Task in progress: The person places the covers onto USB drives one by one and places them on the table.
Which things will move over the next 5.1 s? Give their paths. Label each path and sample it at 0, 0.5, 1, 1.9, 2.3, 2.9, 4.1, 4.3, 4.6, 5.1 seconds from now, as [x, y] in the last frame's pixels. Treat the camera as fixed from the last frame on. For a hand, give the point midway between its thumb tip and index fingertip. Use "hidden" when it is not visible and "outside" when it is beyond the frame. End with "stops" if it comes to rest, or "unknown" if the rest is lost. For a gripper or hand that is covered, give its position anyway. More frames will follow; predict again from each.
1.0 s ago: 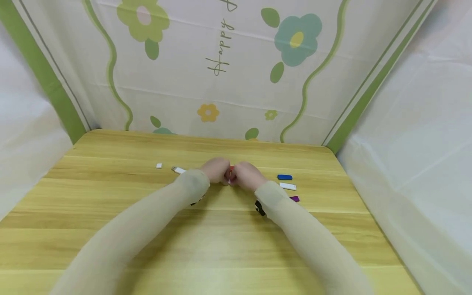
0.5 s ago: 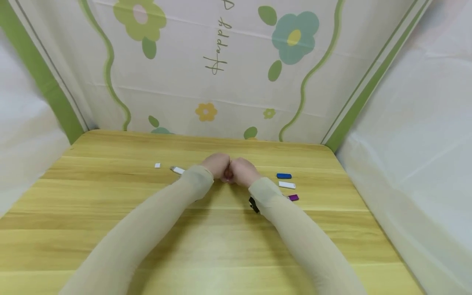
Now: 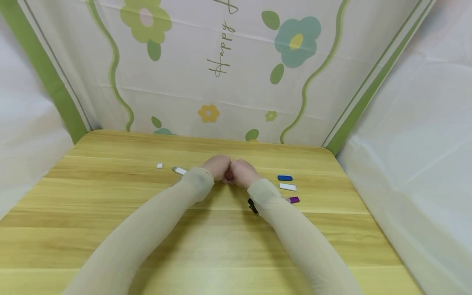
white USB drive: [180, 171] [180, 171] [180, 171] [178, 169] [177, 171] [190, 175] [245, 218] [245, 223] [243, 228] [239, 230]
small white USB cap: [159, 166] [159, 166] [159, 165] [158, 165] [159, 166] [166, 169] [208, 223] [214, 227] [220, 228] [224, 229]
left hand: [226, 179] [225, 183] [203, 168] [156, 168] [158, 169] [166, 174] [207, 227] [215, 230] [221, 231] [226, 232]
right hand: [231, 181] [229, 183] [215, 174] [179, 174] [177, 174] [190, 181] [243, 224] [244, 228] [241, 233] [236, 235]

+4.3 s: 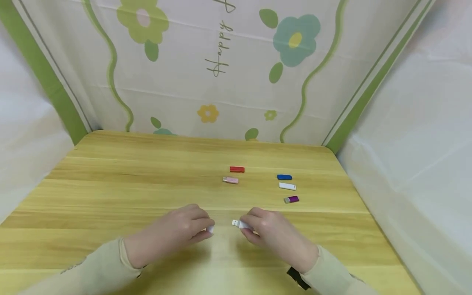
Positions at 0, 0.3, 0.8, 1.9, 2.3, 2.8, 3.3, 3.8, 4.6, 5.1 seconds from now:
white USB drive: [242, 225] [240, 231] [235, 233] [232, 231] [229, 230] [227, 224] [228, 220] [228, 206] [227, 193] [225, 192]
small white USB cap: [210, 229] [216, 230] [220, 232] [222, 231] [221, 230] [220, 224] [220, 220] [224, 206] [224, 193] [223, 192]
left hand: [211, 232] [218, 233] [222, 234] [223, 236] [222, 232] [219, 224] [220, 226] [224, 212] [223, 197] [220, 196]
right hand: [241, 229] [238, 235] [232, 238] [227, 237] [223, 233] [223, 227] [222, 225] [225, 210] [226, 196] [224, 196]

